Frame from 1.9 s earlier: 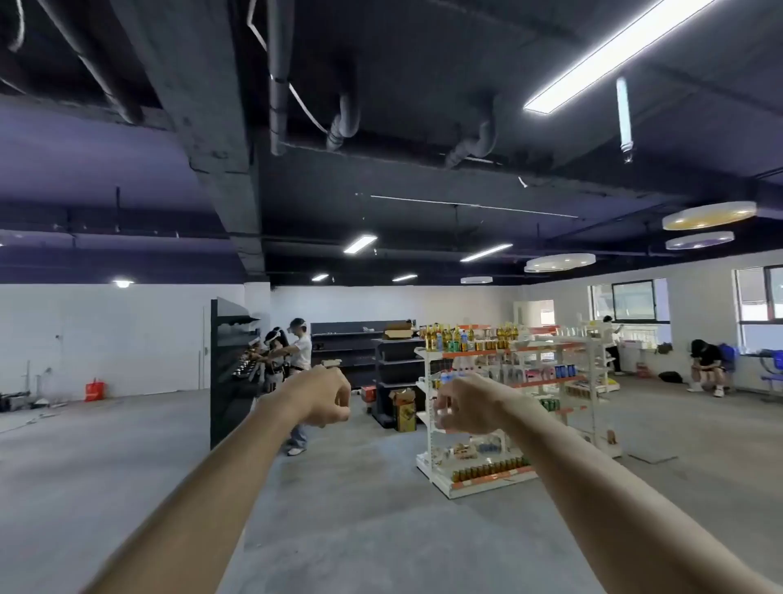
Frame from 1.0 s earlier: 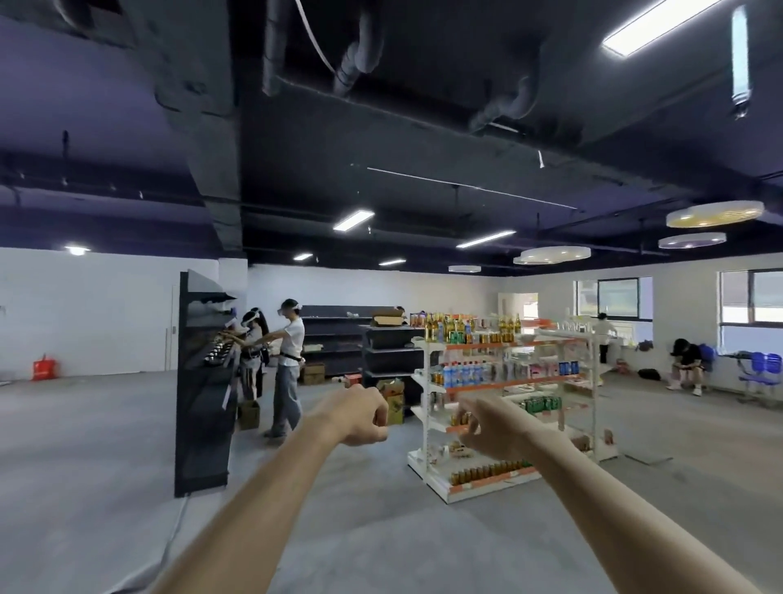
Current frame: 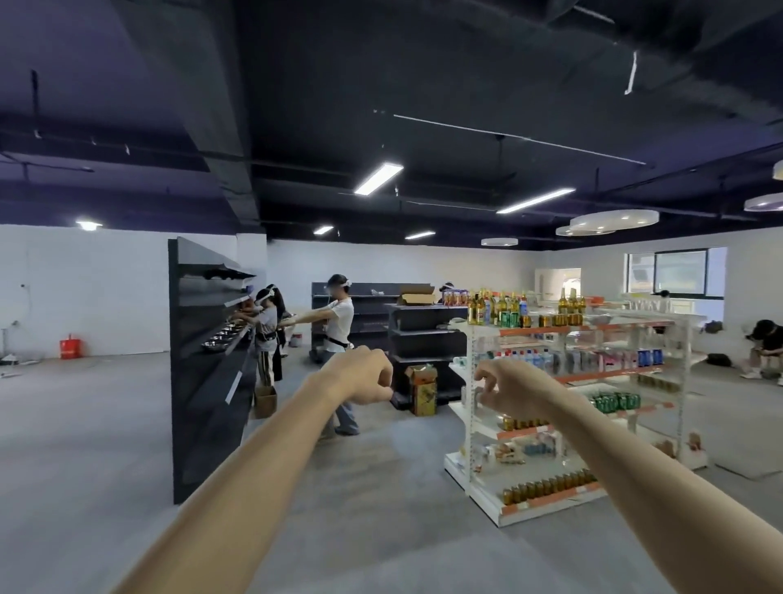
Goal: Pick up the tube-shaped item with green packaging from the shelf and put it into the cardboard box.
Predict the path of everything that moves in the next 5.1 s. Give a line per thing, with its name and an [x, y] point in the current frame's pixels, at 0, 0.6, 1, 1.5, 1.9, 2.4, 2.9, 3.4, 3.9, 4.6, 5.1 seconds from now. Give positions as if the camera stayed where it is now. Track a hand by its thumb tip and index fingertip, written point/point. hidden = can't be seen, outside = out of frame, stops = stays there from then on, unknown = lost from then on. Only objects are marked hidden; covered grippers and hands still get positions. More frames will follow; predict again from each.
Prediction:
left hand: [391, 392]/[387, 394] [378, 350]/[377, 350] [400, 330]/[399, 331] [404, 318]/[403, 318] [401, 318]/[401, 319] [411, 316]/[411, 317] [425, 317]/[424, 317] [436, 316]/[436, 316] stops
right hand: [479, 396]/[472, 383] [449, 347]/[449, 343] [452, 330]/[451, 327] [435, 318]/[434, 316] [422, 315]/[423, 313] [437, 319]/[438, 317] [446, 319]/[447, 318] [449, 319]/[450, 319] [452, 316]/[456, 316] stops

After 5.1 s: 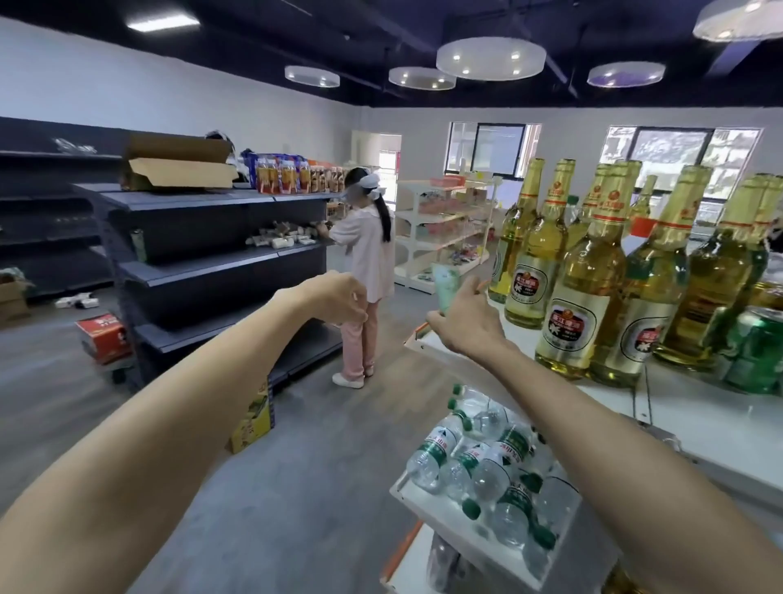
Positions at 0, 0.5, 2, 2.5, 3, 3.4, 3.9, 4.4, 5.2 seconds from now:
pale green tube with dark top tag: [445, 287] [264, 305] [210, 252] [188, 228] [186, 222] [175, 228] [170, 238] [165, 246] [144, 241]
left hand: [363, 316]/[363, 316] [240, 310]/[241, 264] [195, 235]/[211, 230] [154, 226]/[156, 221] [163, 230]/[162, 228] [153, 238]/[152, 236] [151, 257]/[150, 256] [155, 265]/[150, 263] [145, 271]/[144, 269]
right hand: [435, 313]/[470, 286] [270, 345]/[289, 318] [209, 267]/[222, 263] [186, 242]/[198, 241] [187, 234]/[197, 232] [178, 240]/[186, 238] [173, 250]/[180, 249] [164, 258]/[172, 254] [144, 253]/[152, 247]

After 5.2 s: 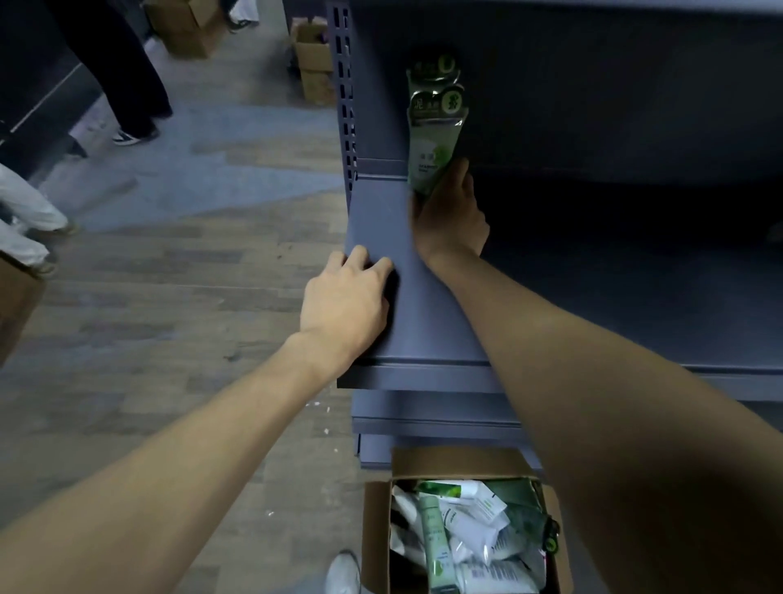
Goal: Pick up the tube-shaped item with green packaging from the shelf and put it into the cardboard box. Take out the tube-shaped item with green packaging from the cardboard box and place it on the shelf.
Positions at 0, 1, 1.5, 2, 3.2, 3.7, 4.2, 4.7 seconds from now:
pale green tube with dark top tag: [432, 147] [430, 124] [424, 143] stops
pale green tube with dark top tag: [437, 543] [437, 543] [437, 543] [437, 543] [437, 543] [437, 543] [437, 543] [457, 508]
bright green tube with white cap: [472, 530] [472, 530] [472, 530] [472, 530] [472, 530] [472, 530] [470, 529] [501, 521]
left hand: [373, 288]/[379, 266] [377, 285]/[381, 266] [375, 286]/[379, 266] [460, 383]/[472, 356] [464, 573]/[462, 542] [427, 555]/[435, 524] [422, 538]/[441, 511] [442, 524]/[437, 489]
right hand: [415, 187]/[456, 164] [414, 166]/[447, 145] [458, 261]/[501, 244] [542, 387]/[586, 373] [548, 568]/[560, 537] [494, 561]/[502, 531] [474, 547]/[481, 515] [493, 541]/[499, 507]

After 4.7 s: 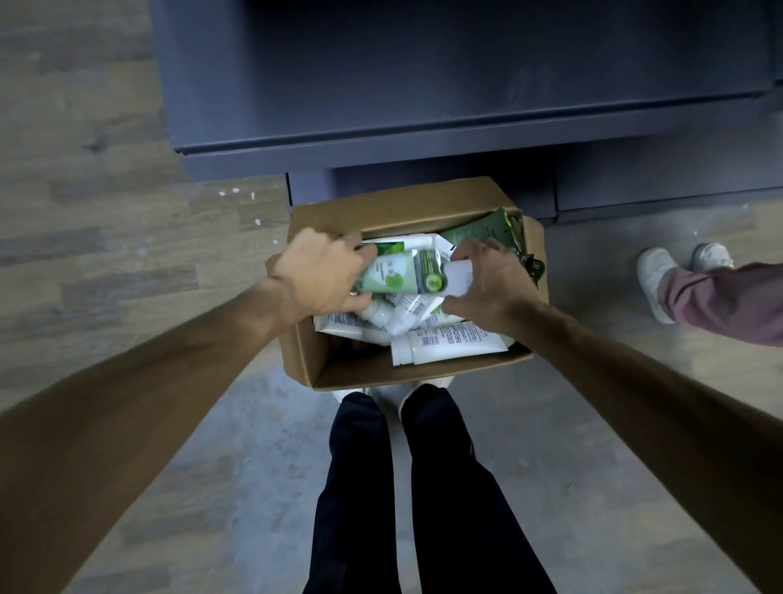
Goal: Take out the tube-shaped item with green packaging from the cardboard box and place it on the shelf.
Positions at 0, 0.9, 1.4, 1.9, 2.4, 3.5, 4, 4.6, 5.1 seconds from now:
pale green tube with dark top tag: [394, 272] [359, 269] [347, 263] outside hidden hidden hidden hidden hidden
bright green tube with white cap: [456, 277] [422, 275] [417, 259] [501, 96] hidden hidden hidden hidden hidden
left hand: [370, 294]/[361, 251] [364, 303]/[338, 281] [357, 298]/[323, 281] [284, 136]/[127, 22] unknown
right hand: [443, 303]/[456, 259] [421, 251]/[446, 280] [411, 263]/[434, 254] [511, 174]/[547, 90] unknown

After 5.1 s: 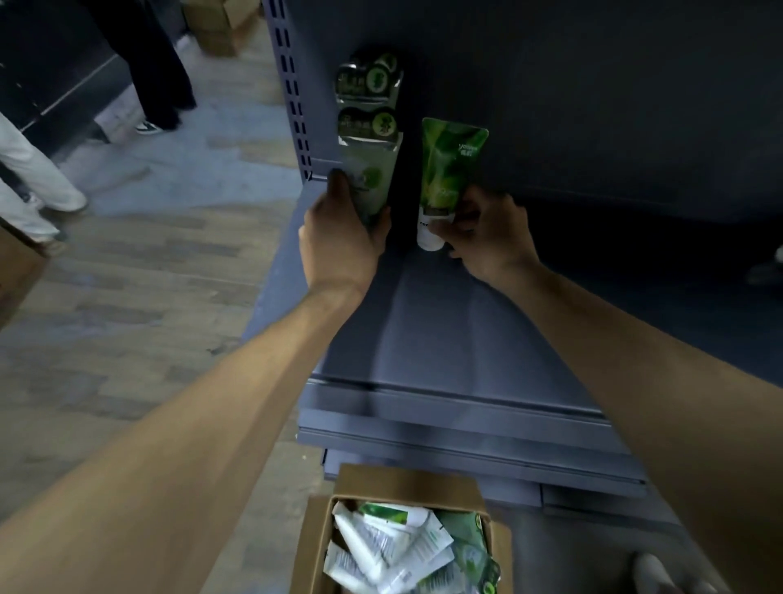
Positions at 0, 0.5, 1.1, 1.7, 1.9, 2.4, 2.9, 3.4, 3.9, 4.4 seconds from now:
pale green tube with dark top tag: [368, 169] [366, 156] [366, 149] [366, 149] [365, 150] [367, 157] [353, 180] [353, 180] hidden hidden
bright green tube with white cap: [445, 181] [441, 157] [439, 141] [440, 133] [437, 135] [435, 143] [435, 143] hidden hidden hidden
left hand: [383, 201]/[346, 188] [379, 190]/[343, 179] [378, 183]/[343, 173] [378, 183]/[346, 176] [378, 185]/[347, 181] [389, 208]/[348, 193] [393, 474]/[394, 425] [353, 551]/[363, 523] [355, 590]/[367, 553] outside/[415, 566]
right hand: [430, 223]/[444, 215] [427, 197]/[437, 187] [424, 182]/[436, 168] [429, 173]/[452, 153] [427, 174]/[446, 154] [414, 208]/[452, 168] [459, 427]/[476, 389] [438, 544]/[462, 509] outside/[453, 584] outside

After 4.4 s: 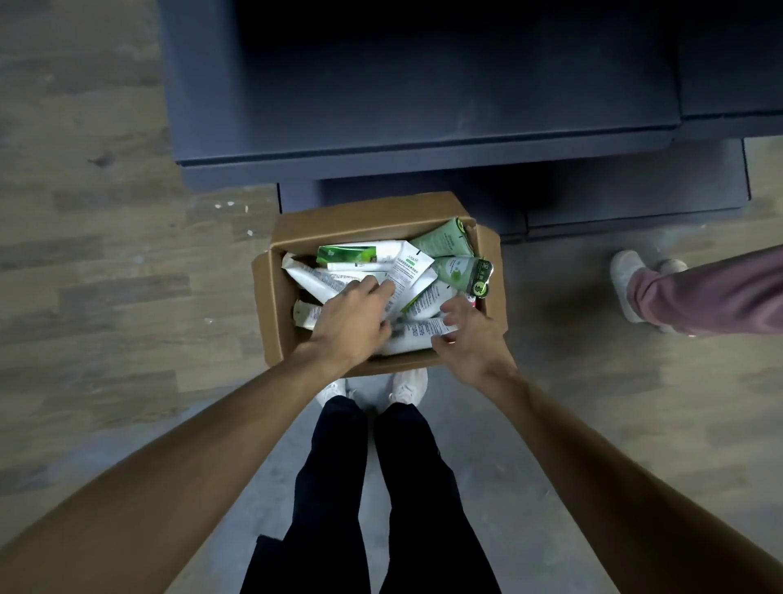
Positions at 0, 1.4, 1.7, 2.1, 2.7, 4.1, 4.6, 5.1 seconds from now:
white tube with cow picture: [405, 274] [390, 270] [378, 275] [353, 291] [340, 293] [246, 212] outside hidden
bright green tube with white cap: [420, 287] [420, 287] [420, 287] [393, 287] [375, 278] [213, 159] hidden hidden
left hand: [387, 318]/[389, 288] [396, 297]/[377, 281] [386, 294]/[372, 282] [358, 310]/[341, 296] [337, 316]/[323, 301] [181, 271]/[163, 203] unknown
right hand: [436, 337]/[442, 311] [427, 337]/[429, 318] [421, 326]/[422, 309] [402, 295]/[408, 273] [370, 271]/[399, 277] [318, 205]/[321, 176] unknown

